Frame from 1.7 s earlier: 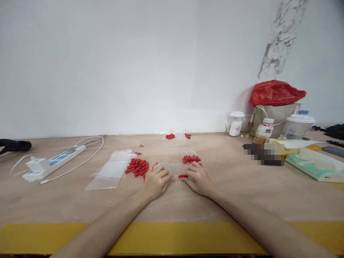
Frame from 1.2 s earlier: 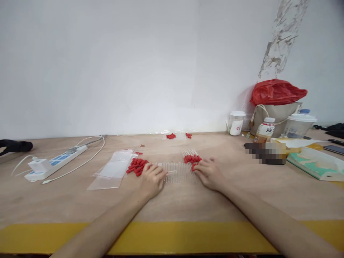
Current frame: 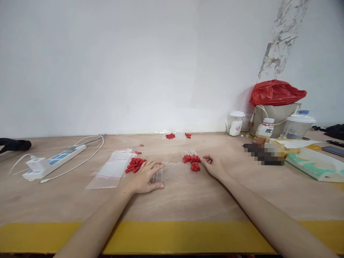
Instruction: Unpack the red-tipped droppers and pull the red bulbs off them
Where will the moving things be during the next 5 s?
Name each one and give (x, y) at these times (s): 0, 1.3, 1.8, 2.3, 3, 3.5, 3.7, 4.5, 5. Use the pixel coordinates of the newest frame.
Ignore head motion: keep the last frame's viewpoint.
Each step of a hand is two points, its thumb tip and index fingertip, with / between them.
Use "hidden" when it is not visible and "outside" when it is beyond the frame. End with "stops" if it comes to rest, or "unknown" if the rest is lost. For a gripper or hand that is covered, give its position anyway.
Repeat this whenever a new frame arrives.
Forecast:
red rubber bulb: hidden (183, 170) (182, 176) (183, 178) (203, 160) (206, 164) (203, 166) hidden hidden
clear glass dropper tube: hidden (175, 172) (175, 176) (176, 179) (165, 163) (165, 173) hidden hidden hidden
red rubber bulb: hidden hidden hidden hidden hidden hidden hidden (202, 155) (180, 173)
clear glass dropper tube: hidden hidden hidden hidden hidden hidden hidden (198, 150) (173, 173)
left hand: (163, 187)/(167, 166) (172, 174)/(176, 168) (170, 174)/(173, 176) (170, 176)/(173, 178) (161, 168)/(167, 164) (172, 178)/(171, 174) (170, 184)/(171, 171) (167, 182)/(171, 171) (169, 172)/(175, 166)
right hand: (202, 158)/(202, 158) (189, 171)/(183, 169) (183, 176)/(182, 177) (187, 178)/(184, 181) (201, 161)/(201, 160) (200, 164)/(200, 166) (203, 161)/(202, 162) (202, 155)/(203, 159) (187, 173)/(186, 175)

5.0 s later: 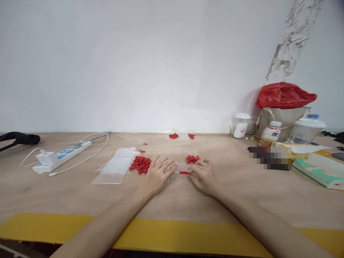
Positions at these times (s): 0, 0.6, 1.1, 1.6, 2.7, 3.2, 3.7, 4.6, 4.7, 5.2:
red rubber bulb: (184, 173) (184, 176) (184, 179) (208, 157) (206, 165) hidden hidden hidden hidden hidden
clear glass dropper tube: (176, 172) (177, 176) (177, 179) (166, 160) hidden hidden hidden hidden hidden hidden
red rubber bulb: hidden hidden hidden hidden hidden hidden (203, 159) (184, 175) (185, 176) (184, 179)
left hand: (172, 171)/(178, 165) (174, 175)/(174, 176) (174, 177)/(175, 179) (162, 167)/(168, 165) (173, 183)/(177, 171) (174, 184)/(177, 168) (175, 184)/(175, 160) (177, 176)/(180, 173) (178, 177)/(180, 175) (175, 178)/(177, 179)
right hand: (190, 174)/(189, 175) (185, 176)/(186, 177) (186, 179)/(186, 182) (209, 158)/(206, 156) (205, 161)/(203, 163) (193, 157)/(197, 165) (196, 155)/(199, 159) (190, 176)/(189, 179) (189, 178)/(186, 175) (190, 178)/(186, 180)

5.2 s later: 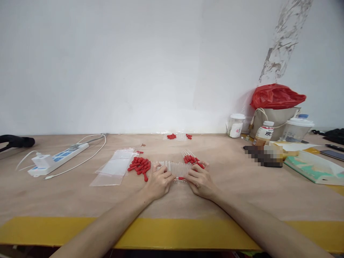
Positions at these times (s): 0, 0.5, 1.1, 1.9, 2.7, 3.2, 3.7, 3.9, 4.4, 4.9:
red rubber bulb: (182, 178) (184, 179) (202, 158) (200, 162) hidden hidden hidden hidden hidden hidden
clear glass dropper tube: (176, 178) (177, 179) (171, 161) (171, 170) hidden hidden hidden hidden hidden hidden
red rubber bulb: hidden hidden hidden hidden (200, 161) (195, 163) (185, 174) (185, 176) (200, 166) (204, 159)
clear glass dropper tube: hidden hidden hidden hidden (194, 156) (186, 163) (178, 174) (178, 176) (168, 170) (171, 165)
left hand: (174, 178)/(175, 179) (171, 177)/(172, 177) (165, 166)/(172, 162) (178, 177)/(178, 171) (183, 185)/(179, 162) (175, 171)/(173, 157) (175, 175)/(176, 175) (174, 176)/(175, 176) (165, 172)/(167, 172) (170, 168)/(176, 164)
right hand: (187, 178)/(184, 179) (192, 177)/(189, 179) (204, 160)/(204, 156) (197, 161)/(198, 163) (196, 156)/(199, 160) (196, 165)/(194, 160) (186, 177)/(185, 174) (187, 177)/(185, 177) (200, 167)/(197, 166) (203, 160)/(204, 159)

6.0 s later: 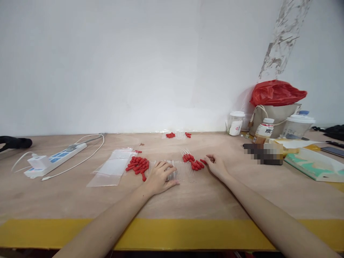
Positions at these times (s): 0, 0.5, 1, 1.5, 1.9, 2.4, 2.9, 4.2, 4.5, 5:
red rubber bulb: hidden (196, 155) (192, 154) (185, 174) (183, 176) (184, 178) (203, 155) (205, 163) hidden hidden
clear glass dropper tube: hidden hidden (186, 151) (178, 175) (177, 176) (177, 177) (172, 160) hidden hidden hidden
clear glass dropper tube: hidden hidden hidden hidden hidden hidden hidden hidden (192, 152) (190, 145)
left hand: (180, 183)/(178, 171) (178, 184)/(176, 168) (175, 179)/(176, 161) (176, 177)/(178, 175) (174, 176)/(175, 177) (172, 176)/(173, 177) (166, 169)/(173, 160) (181, 182)/(181, 171) (181, 182)/(182, 167) (175, 174)/(175, 162)
right hand: (205, 157)/(205, 157) (192, 154)/(197, 159) (196, 156)/(196, 156) (189, 176)/(188, 174) (185, 177)/(186, 179) (190, 177)/(190, 181) (204, 157)/(202, 152) (205, 158)/(204, 158) (198, 154)/(201, 157) (196, 151)/(198, 156)

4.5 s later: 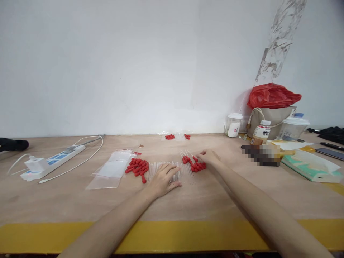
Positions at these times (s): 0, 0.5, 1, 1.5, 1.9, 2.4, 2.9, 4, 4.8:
red rubber bulb: (196, 159) (196, 153) (185, 175) (185, 178) (201, 167) (202, 159) (203, 164) hidden hidden
clear glass dropper tube: (191, 154) (189, 147) (179, 175) (178, 178) (170, 168) (173, 164) (176, 172) hidden hidden
left hand: (181, 184)/(181, 169) (175, 175)/(175, 164) (176, 177)/(179, 174) (174, 177)/(177, 178) (166, 171)/(169, 170) (169, 170)/(177, 165) (182, 178)/(181, 169) (178, 189)/(175, 162) (178, 172)/(183, 163)
right hand: (197, 155)/(200, 159) (195, 153)/(197, 158) (189, 175)/(188, 177) (189, 177)/(187, 179) (200, 167)/(197, 167) (203, 160)/(202, 160) (201, 160)/(201, 161) (185, 159)/(189, 160) (193, 167)/(194, 170)

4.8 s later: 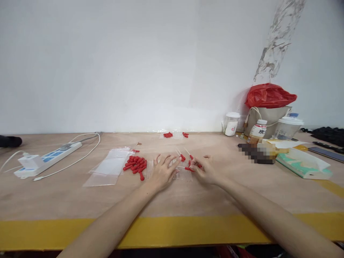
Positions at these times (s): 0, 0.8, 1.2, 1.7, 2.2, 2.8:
red rubber bulb: (189, 169) (192, 176) (201, 153) (205, 155) (203, 156) (202, 158)
clear glass dropper tube: (181, 167) (182, 175) (167, 156) (169, 161) (171, 168) hidden
left hand: (176, 169)/(181, 161) (175, 173)/(176, 175) (164, 164)/(170, 155) (168, 162)/(171, 162) (171, 169)/(174, 167) (175, 178)/(174, 168)
right hand: (191, 165)/(192, 167) (194, 174)/(194, 176) (202, 155)/(199, 151) (205, 156)/(204, 155) (204, 156)/(204, 156) (201, 154)/(200, 157)

